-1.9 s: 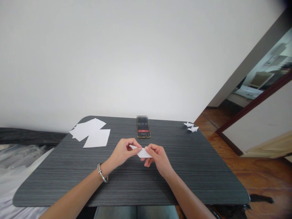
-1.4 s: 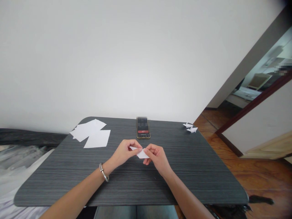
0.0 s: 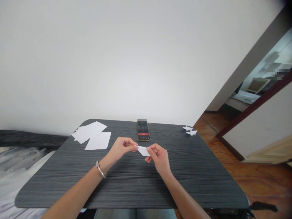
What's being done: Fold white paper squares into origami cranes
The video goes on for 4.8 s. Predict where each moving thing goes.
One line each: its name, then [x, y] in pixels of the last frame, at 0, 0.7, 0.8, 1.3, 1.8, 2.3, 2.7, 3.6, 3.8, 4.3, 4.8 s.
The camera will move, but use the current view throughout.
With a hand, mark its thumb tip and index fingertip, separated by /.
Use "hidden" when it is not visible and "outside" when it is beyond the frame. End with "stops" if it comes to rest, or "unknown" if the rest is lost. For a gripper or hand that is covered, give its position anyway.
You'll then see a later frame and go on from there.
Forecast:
left hand: [139, 148]/[138, 147] [138, 147]/[137, 147] [138, 147]/[137, 147] [136, 141]/[139, 142] [140, 147]/[140, 150] [140, 146]/[140, 147] [139, 146]/[139, 148] [139, 145]/[139, 147] [138, 145]/[138, 148] [139, 148]/[140, 150] [139, 148]/[140, 151]

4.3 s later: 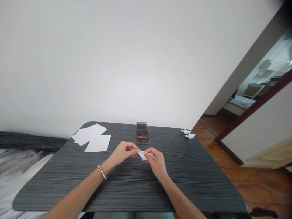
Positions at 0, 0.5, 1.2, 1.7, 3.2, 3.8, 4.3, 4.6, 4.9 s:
left hand: [139, 151]/[140, 152] [139, 151]/[139, 154] [139, 152]/[140, 152] [138, 150]/[141, 152] [139, 153]/[137, 155] [138, 150]/[137, 153] [137, 145]/[138, 149] [138, 148]/[138, 152] [138, 149]/[137, 152]

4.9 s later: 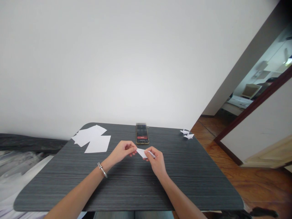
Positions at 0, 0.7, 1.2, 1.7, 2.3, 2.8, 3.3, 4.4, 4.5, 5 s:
partly folded white origami paper: [143, 153] [143, 152] [141, 154] [143, 153] [143, 146] [144, 147] [143, 149] [144, 148] [144, 149] [143, 150]
left hand: [138, 148]/[137, 152] [138, 148]/[137, 151] [139, 149]/[137, 154] [140, 155]/[140, 155] [138, 149]/[138, 150] [140, 151]/[140, 152] [141, 153]/[140, 154] [141, 151]/[137, 151] stops

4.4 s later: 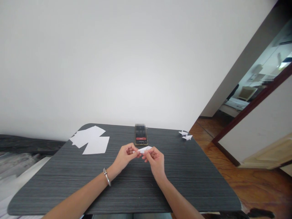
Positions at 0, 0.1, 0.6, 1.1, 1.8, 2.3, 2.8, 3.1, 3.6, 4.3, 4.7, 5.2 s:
partly folded white origami paper: [144, 150] [144, 150] [143, 152] [143, 152] [143, 151] [144, 151] [144, 151] [145, 151] [147, 151] [147, 151] [150, 150] [150, 150]
right hand: [144, 151]/[147, 154] [143, 151]/[146, 155] [141, 154]/[144, 156] [141, 153]/[144, 157] [143, 150]/[147, 150] [141, 151]/[139, 155] [142, 151]/[141, 156] [143, 151]/[142, 154] [143, 151]/[142, 155] [143, 151]/[142, 154] [148, 148]/[147, 154] [148, 149]/[146, 153]

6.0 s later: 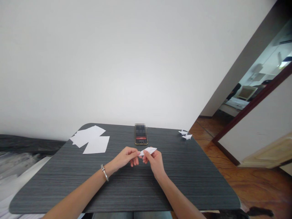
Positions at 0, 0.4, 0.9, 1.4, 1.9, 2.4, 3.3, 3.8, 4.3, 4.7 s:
left hand: [141, 152]/[140, 161] [141, 152]/[140, 159] [143, 154]/[140, 160] [141, 154]/[142, 161] [139, 155]/[143, 157] [138, 152]/[138, 151] [139, 153]/[140, 151] [139, 152]/[140, 152] [138, 153]/[139, 153] [139, 153]/[141, 151]

